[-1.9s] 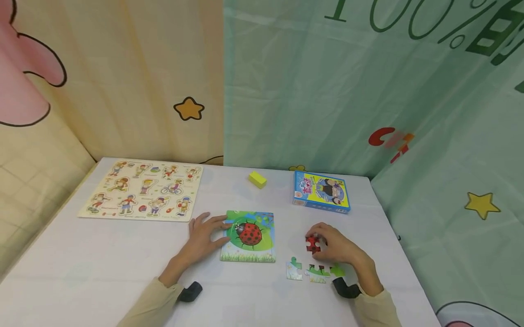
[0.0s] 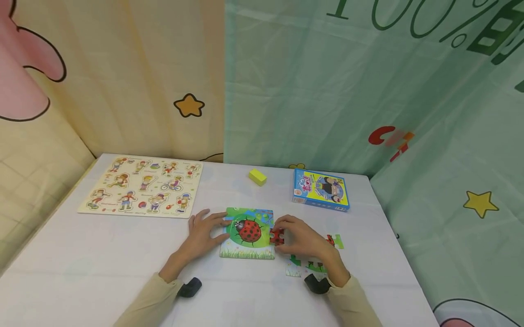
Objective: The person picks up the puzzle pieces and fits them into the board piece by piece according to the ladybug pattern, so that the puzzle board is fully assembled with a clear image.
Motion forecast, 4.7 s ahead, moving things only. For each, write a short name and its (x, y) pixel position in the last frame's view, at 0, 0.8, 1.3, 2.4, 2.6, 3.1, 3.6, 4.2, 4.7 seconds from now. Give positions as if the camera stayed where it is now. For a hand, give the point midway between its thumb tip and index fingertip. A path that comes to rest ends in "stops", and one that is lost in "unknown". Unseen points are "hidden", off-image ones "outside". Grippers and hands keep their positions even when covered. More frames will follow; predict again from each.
red spotted puzzle piece: (277, 237) (253, 233) stops
right hand: (273, 243) (248, 238) (247, 238) (246, 235) (248, 236) (252, 235) (270, 236) (311, 240) (328, 241)

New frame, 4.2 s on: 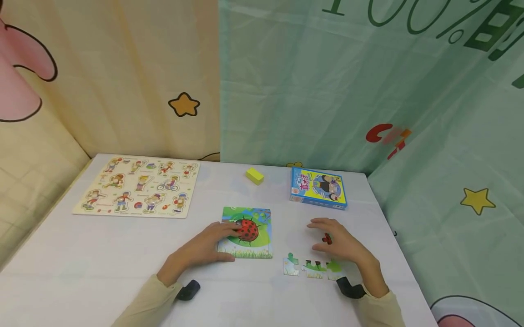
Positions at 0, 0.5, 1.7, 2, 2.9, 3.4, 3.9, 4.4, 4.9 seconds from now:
red and green puzzle piece: (329, 239) (329, 239) (331, 238) (328, 235) (292, 229) (272, 228) (258, 230) stops
right hand: (308, 239) (326, 240) (332, 239) (328, 239) (293, 235) (273, 234) (262, 236) stops

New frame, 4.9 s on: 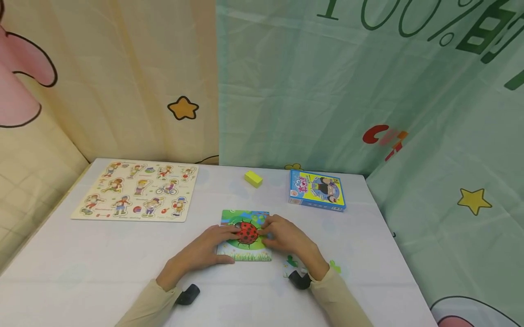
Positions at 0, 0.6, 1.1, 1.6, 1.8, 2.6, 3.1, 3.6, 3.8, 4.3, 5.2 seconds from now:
white and teal corner puzzle piece: (290, 266) (290, 266) (290, 266) (290, 266) (290, 266) (290, 266) (291, 268) (290, 269) (290, 268) (283, 264) (254, 245)
left hand: (236, 251) (236, 250) (228, 245) (227, 241) stops
right hand: (258, 239) (258, 238) (259, 234) (261, 230) (264, 231) (290, 269) (289, 269) (288, 272) (288, 272) (281, 268) (251, 249)

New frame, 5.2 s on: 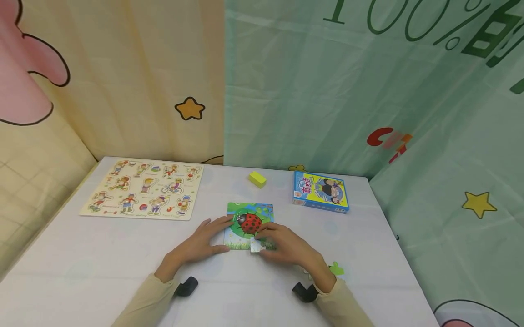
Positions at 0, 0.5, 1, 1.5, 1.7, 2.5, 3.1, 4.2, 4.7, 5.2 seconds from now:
white and teal corner puzzle piece: (258, 244) (243, 239) (236, 239) stops
right hand: (255, 248) (243, 243) (236, 242) (234, 241) (234, 241) (235, 242) (235, 241) (272, 254) (300, 257) (308, 263)

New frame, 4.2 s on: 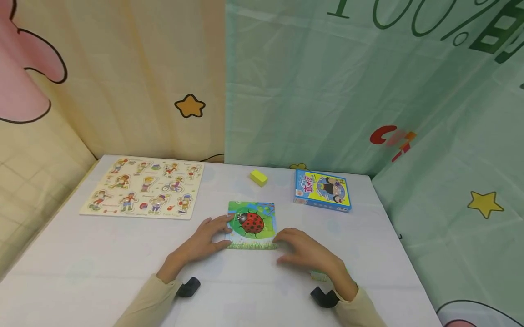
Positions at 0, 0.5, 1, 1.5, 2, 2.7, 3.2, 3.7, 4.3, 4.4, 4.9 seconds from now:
puzzle piece with ladybug legs: (319, 275) (319, 275) (319, 275) (319, 275) (317, 267) (313, 258) (310, 252) (295, 245) (272, 237) (266, 236) (252, 238)
right hand: (274, 254) (302, 257) (309, 263) (309, 264) (310, 270) (306, 263) (302, 257) (288, 249) (264, 242) (260, 242) (247, 243)

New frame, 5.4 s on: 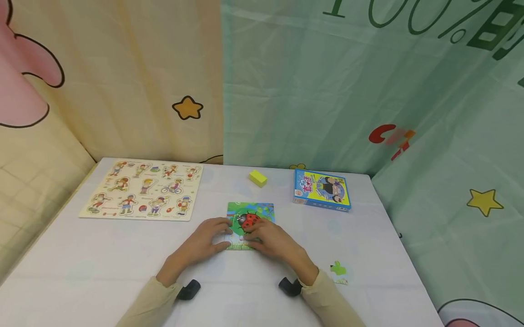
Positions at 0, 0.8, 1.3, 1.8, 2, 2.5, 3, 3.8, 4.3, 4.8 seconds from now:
lime green corner puzzle piece: (338, 272) (338, 272) (338, 272) (338, 272) (338, 272) (338, 272) (339, 275) (324, 266) (296, 252) (273, 242)
right hand: (243, 244) (244, 244) (251, 251) (290, 265) (306, 269) (328, 275) (335, 273) (321, 266) (293, 255) (272, 246)

